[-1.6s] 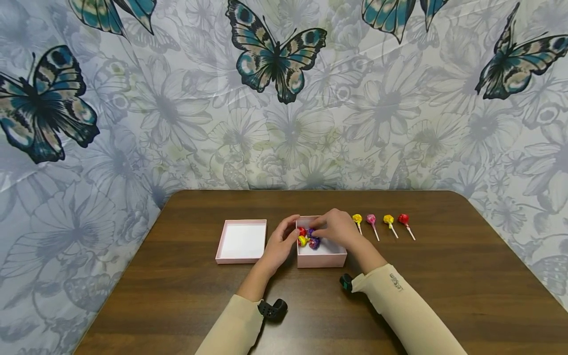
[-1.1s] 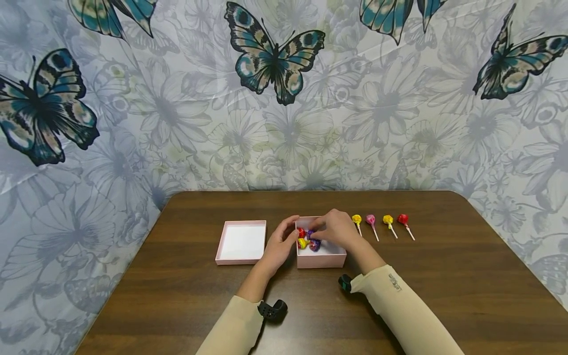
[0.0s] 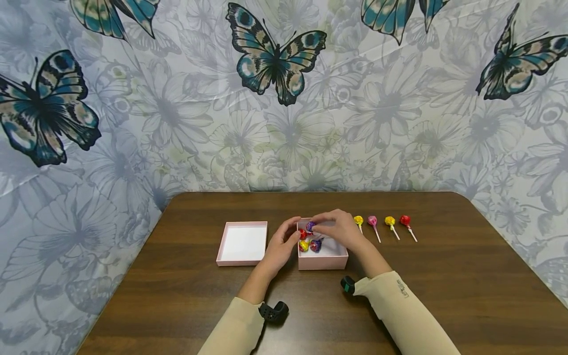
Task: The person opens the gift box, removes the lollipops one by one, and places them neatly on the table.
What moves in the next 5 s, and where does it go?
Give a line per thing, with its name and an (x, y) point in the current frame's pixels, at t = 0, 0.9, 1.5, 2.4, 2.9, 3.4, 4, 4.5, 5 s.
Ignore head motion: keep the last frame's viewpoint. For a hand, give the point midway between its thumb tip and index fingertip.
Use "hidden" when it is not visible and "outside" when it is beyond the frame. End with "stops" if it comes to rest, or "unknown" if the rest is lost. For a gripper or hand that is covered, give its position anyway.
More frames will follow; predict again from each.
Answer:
purple lollipop: (311, 227) (333, 209) (356, 206) (396, 203) (416, 205) (427, 209) (426, 213) (422, 216) (422, 220)
right hand: (311, 226) (335, 207) (359, 204) (400, 201) (420, 204) (431, 207) (430, 212) (427, 216) (427, 218)

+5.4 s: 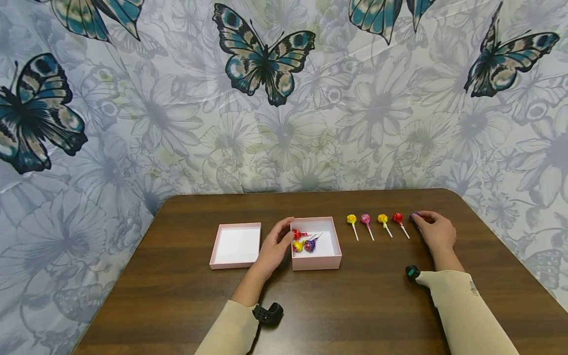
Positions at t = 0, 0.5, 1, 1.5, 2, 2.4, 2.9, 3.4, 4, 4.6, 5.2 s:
right hand: (419, 215) (420, 215) (425, 213) (430, 198) (405, 184) (388, 184) (348, 202) (318, 222) (300, 232) (297, 245) (295, 248)

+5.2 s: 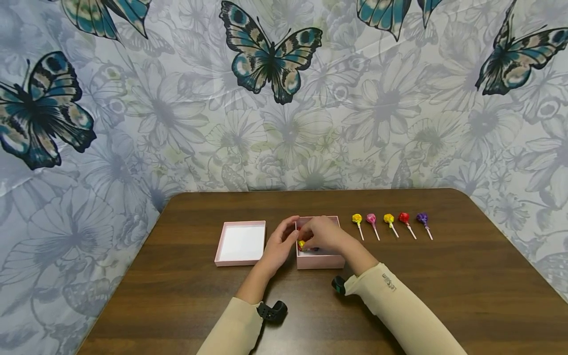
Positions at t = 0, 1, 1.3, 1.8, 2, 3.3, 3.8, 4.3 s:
yellow lollipop: (302, 245) (304, 237) (304, 232) (313, 220) (318, 218) (374, 212) (408, 221) (425, 229)
right hand: (300, 247) (303, 239) (303, 232) (314, 222) (318, 220) (377, 211) (411, 220) (431, 228)

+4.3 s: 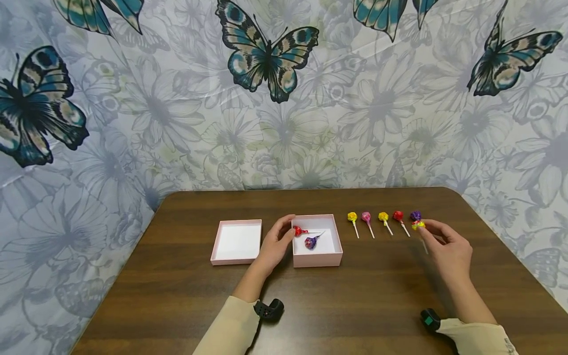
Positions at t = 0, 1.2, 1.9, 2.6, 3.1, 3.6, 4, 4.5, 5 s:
yellow lollipop: (419, 227) (432, 244) (431, 247) stops
right hand: (424, 226) (439, 244) (438, 247) (442, 244) (445, 239) (435, 222) (420, 208) (400, 206) (377, 206)

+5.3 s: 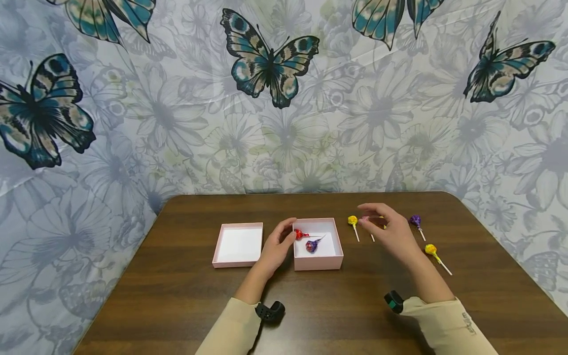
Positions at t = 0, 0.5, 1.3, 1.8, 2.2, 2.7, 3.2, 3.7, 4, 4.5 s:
purple and red lollipop: (311, 247) (311, 247) (311, 247) (311, 247) (311, 245) (310, 245) (307, 237) (311, 226) (316, 220) (340, 215)
right hand: (360, 215) (331, 228) (311, 238) (307, 246) (307, 248) (305, 248) (305, 237) (311, 225) (317, 220) (343, 215)

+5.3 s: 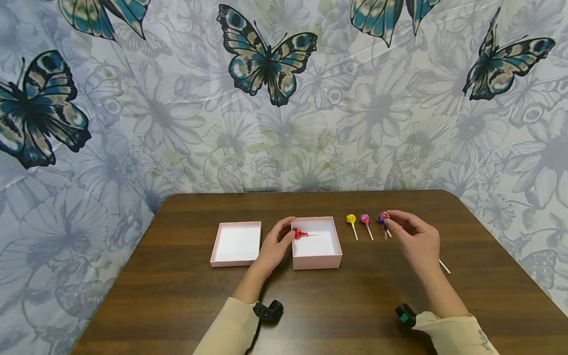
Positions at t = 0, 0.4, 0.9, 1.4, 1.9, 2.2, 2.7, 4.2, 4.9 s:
purple and red lollipop: (382, 219) (400, 229) (402, 240) (402, 247) (399, 250) (399, 250) (397, 251) hidden (402, 252)
right hand: (389, 218) (405, 227) (405, 236) (405, 243) (402, 245) (402, 246) (402, 246) (384, 224) (331, 217)

